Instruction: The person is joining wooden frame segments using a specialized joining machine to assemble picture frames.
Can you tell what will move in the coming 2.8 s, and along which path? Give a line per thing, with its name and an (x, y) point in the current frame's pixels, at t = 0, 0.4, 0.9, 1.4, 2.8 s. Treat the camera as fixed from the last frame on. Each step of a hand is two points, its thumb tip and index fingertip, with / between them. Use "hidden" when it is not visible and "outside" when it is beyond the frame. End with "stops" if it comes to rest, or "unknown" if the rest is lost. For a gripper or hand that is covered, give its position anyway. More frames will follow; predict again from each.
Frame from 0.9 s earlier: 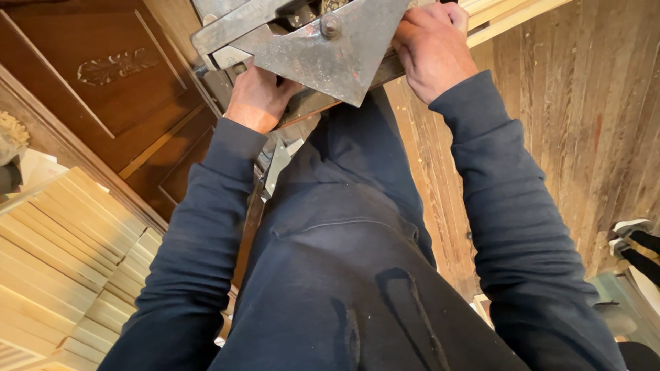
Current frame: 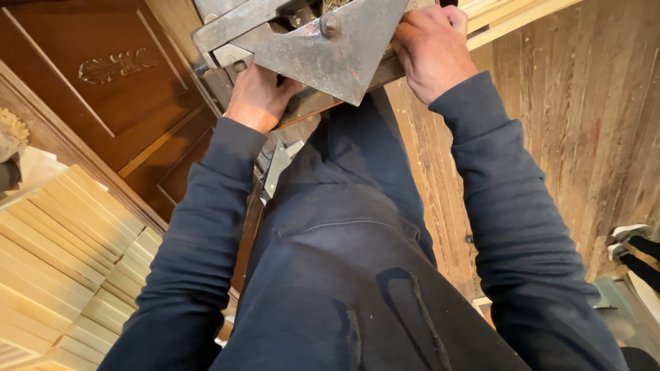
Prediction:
light wooden frame segment: hidden hidden (313, 85) (320, 80) (324, 72)
left hand: (300, 81)/(289, 60) (299, 81)/(292, 66) (302, 79)/(303, 71) (304, 80)/(297, 74) (306, 76)/(303, 68)

